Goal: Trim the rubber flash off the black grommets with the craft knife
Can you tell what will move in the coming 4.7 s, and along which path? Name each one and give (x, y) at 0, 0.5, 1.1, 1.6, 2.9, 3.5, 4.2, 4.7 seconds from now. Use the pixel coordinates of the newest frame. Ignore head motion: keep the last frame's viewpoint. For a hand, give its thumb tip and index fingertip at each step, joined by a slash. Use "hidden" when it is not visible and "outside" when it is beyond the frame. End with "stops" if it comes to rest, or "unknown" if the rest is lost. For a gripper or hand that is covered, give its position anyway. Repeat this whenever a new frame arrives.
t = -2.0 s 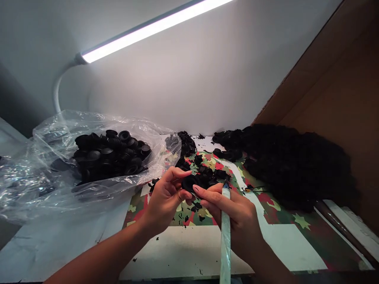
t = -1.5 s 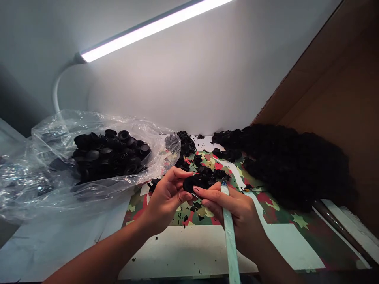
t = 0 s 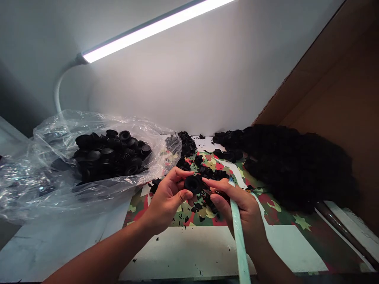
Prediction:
white-handled craft knife: (238, 232) (202, 223) (225, 226) (220, 227) (224, 226) (237, 209) (269, 220) (270, 212)
red-handled scissors: hidden hidden hidden hidden hidden (224, 188) (257, 203) (264, 213)
black rubber grommet: (194, 185) (189, 182) (190, 180) (191, 181) (192, 185) (202, 191) (214, 197) hidden
left hand: (195, 190)/(191, 179) (195, 186)/(189, 177) (195, 188)/(189, 172) (194, 187)/(193, 174) (195, 190)/(193, 177) (194, 177)/(207, 174) (213, 193)/(218, 187) unknown
right hand: (209, 194)/(202, 183) (198, 192)/(198, 193) (206, 194)/(202, 179) (207, 196)/(194, 185) (202, 189)/(197, 185) (221, 189)/(224, 191) (263, 195)/(255, 194) (238, 173)/(220, 169)

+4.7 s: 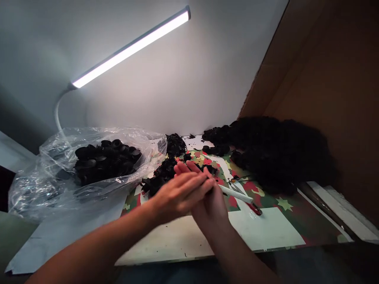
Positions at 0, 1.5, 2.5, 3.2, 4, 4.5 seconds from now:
white-handled craft knife: (235, 194) (205, 192) (220, 189) (222, 168) (227, 167) (216, 177)
black rubber grommet: hidden hidden hidden hidden (191, 192) (176, 170)
right hand: (210, 164)/(194, 163) (179, 176)/(185, 180) (189, 175)/(190, 176) (208, 154)/(195, 157) (203, 154)/(203, 154) (191, 169)/(192, 174)

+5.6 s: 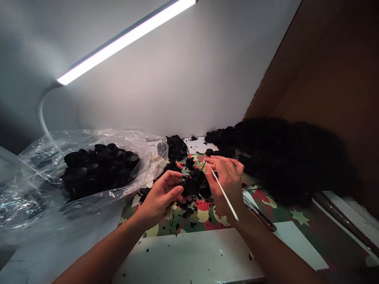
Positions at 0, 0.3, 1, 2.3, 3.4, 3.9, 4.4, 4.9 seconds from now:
white-handled craft knife: (223, 191) (225, 183) (229, 196) (229, 185) (187, 189) (200, 169) (195, 174) (192, 184)
black rubber grommet: (186, 186) (180, 179) (177, 186) (180, 184) (180, 191) (185, 191) (183, 193) (180, 190)
left hand: (185, 186)/(183, 178) (179, 178)/(180, 175) (184, 190)/(182, 179) (184, 186)/(185, 173) (185, 195)/(185, 193) (185, 190)/(182, 190) (185, 195)/(186, 194) (182, 192)/(183, 191)
right hand: (208, 166)/(205, 168) (196, 174)/(198, 183) (194, 184)/(198, 190) (199, 177)/(203, 185) (193, 188)/(188, 193) (192, 177)/(195, 188) (190, 179)/(192, 188) (190, 186)/(188, 191)

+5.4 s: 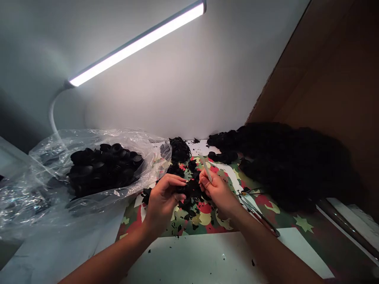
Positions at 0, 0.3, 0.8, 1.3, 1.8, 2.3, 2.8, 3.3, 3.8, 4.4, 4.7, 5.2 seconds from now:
white-handled craft knife: (207, 170) (202, 173) (209, 171) (192, 201) (201, 187) (208, 177) (201, 172) (200, 174) (188, 191) (211, 174) (210, 176) (216, 174)
black rubber grommet: (187, 189) (185, 187) (186, 188) (184, 183) (184, 189) (186, 190) (187, 192) (188, 190) (183, 194) (179, 188) (182, 187) (184, 186)
left hand: (185, 192)/(184, 189) (185, 188)/(182, 183) (184, 186)/(182, 183) (188, 189)/(187, 174) (191, 197)/(189, 183) (187, 193)/(187, 188) (190, 194)/(189, 191) (185, 188)/(182, 187) (186, 197)/(188, 197) (185, 190)/(181, 184) (186, 189)/(183, 182) (181, 180)/(188, 176)
right hand: (199, 175)/(203, 183) (196, 179)/(195, 187) (192, 180)/(194, 193) (189, 193)/(186, 196) (189, 186)/(185, 184) (189, 186)/(189, 185) (191, 180)/(195, 190) (196, 185)/(198, 187) (193, 191)/(189, 197) (201, 176)/(205, 186) (198, 176)/(196, 185) (200, 175)/(198, 182)

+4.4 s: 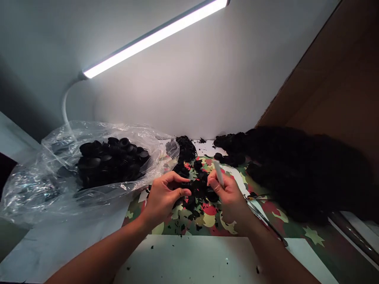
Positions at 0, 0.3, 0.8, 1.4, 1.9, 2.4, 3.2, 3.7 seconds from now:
white-handled craft knife: (219, 175) (217, 177) (224, 176) (220, 179) (221, 178) (218, 176) (219, 175) (211, 177)
black rubber grommet: (185, 187) (189, 186) (190, 186) (192, 186) (194, 187) (193, 187) (193, 189) (179, 176)
left hand: (191, 189)/(187, 184) (192, 189)/(189, 182) (189, 180)/(195, 176) (196, 192)/(192, 175) (196, 193)/(194, 180) (196, 195)/(193, 181) (193, 189)/(197, 183) (182, 174)/(184, 169)
right hand: (209, 177)/(212, 187) (205, 177)/(202, 186) (208, 175)/(205, 182) (200, 183)/(201, 191) (199, 184)/(201, 197) (199, 185)/(200, 195) (199, 185)/(200, 196) (195, 185)/(199, 193)

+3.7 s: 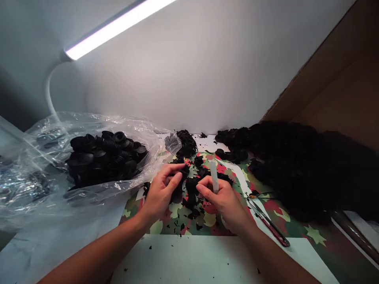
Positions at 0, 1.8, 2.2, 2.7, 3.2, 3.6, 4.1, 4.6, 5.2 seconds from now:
white-handled craft knife: (214, 177) (252, 188) (232, 204) (219, 225) (232, 186) (243, 183) (237, 197) stops
black rubber grommet: (180, 175) (185, 177) (189, 177) (187, 182) (190, 182) (183, 181) (188, 179) (185, 178) (185, 177)
left hand: (183, 173)/(185, 167) (189, 180)/(185, 169) (189, 181)/(184, 169) (193, 188)/(184, 174) (193, 187)/(187, 174) (191, 186)/(186, 173) (189, 182)/(189, 180) (191, 184)/(183, 169) (191, 184)/(184, 171)
right hand: (197, 185)/(201, 193) (233, 170)/(205, 178) (203, 188)/(207, 193) (204, 189)/(201, 195) (217, 169)/(215, 173) (215, 171)/(218, 179) (206, 183)/(207, 190) stops

